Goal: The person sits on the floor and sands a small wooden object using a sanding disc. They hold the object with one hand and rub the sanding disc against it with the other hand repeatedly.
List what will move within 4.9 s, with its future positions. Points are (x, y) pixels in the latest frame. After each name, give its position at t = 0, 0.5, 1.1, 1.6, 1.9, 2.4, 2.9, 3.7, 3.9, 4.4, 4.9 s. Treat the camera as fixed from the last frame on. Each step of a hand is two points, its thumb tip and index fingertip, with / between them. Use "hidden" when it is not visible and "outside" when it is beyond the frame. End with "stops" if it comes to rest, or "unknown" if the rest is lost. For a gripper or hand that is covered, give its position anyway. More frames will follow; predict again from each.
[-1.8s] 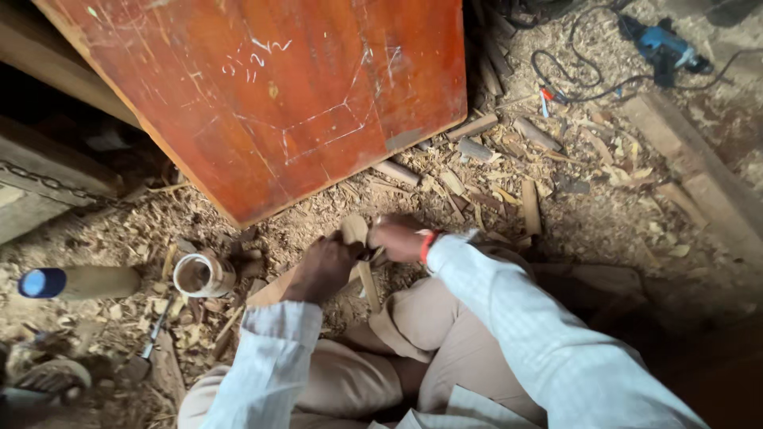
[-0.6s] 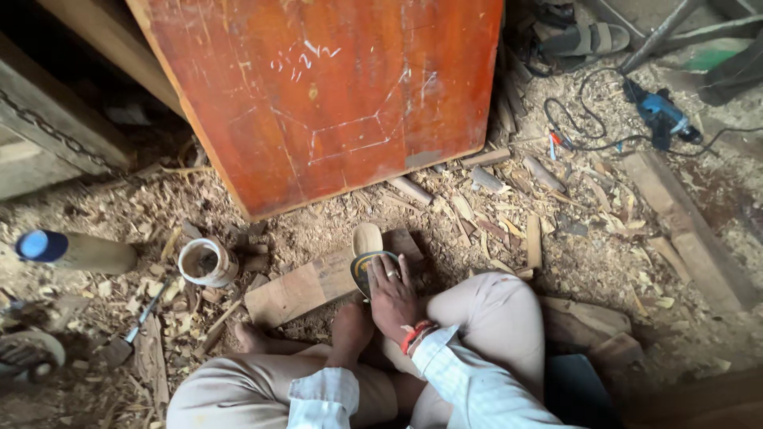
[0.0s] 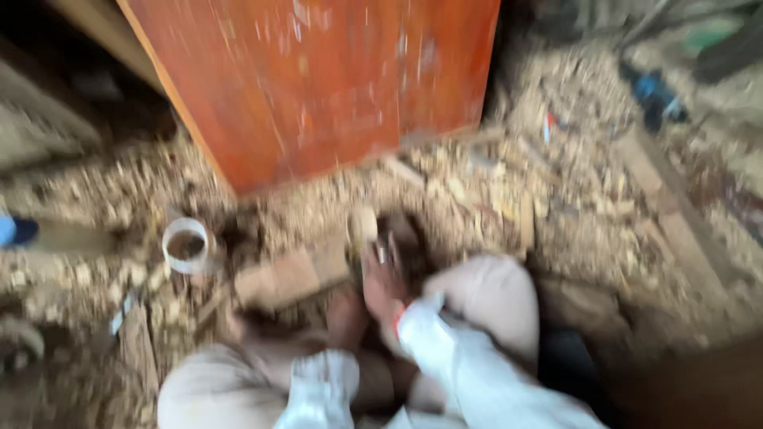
wooden spoon: (364, 238) (356, 224) (361, 235) (362, 225) (362, 211) (361, 249) (360, 222) (359, 222) (360, 233) (360, 218) (361, 219)
round sanding disc: (371, 253) (362, 240) (369, 253) (368, 245) (365, 236) (366, 274) (365, 244) (367, 243) (367, 253) (370, 243) (370, 240)
right hand: (366, 263)/(364, 246) (368, 268)/(366, 246) (371, 269)/(366, 245) (368, 263)/(368, 237) (369, 262)/(365, 236) (368, 267)/(362, 243) (369, 270)/(363, 245) (370, 266)/(364, 240) (369, 263)/(362, 237) (367, 260)/(366, 235) (366, 253)/(362, 228)

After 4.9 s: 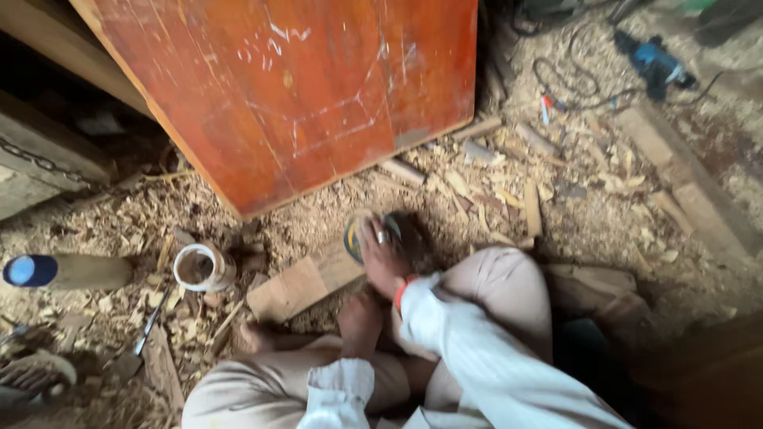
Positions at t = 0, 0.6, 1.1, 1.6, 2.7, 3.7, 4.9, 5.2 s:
wooden spoon: (361, 217) (362, 256) (375, 263) (373, 266) (308, 263) (322, 278) (330, 291) (332, 289)
round sanding disc: (370, 237) (404, 192) (444, 210) (437, 206) (397, 265) (389, 337) (374, 263) (348, 295)
left hand: (374, 296)/(366, 296) (376, 287)/(364, 286) (367, 261)/(361, 257) (360, 219)/(359, 213) (226, 252)/(234, 237) (275, 245)/(295, 236) (301, 315)/(279, 312) (304, 329)/(296, 322)
right hand: (367, 250)/(359, 226) (394, 205)/(389, 197) (472, 204)/(449, 191) (468, 202)/(442, 191) (422, 242)/(393, 245) (403, 313)/(383, 316) (387, 272)/(375, 266) (368, 291)/(352, 276)

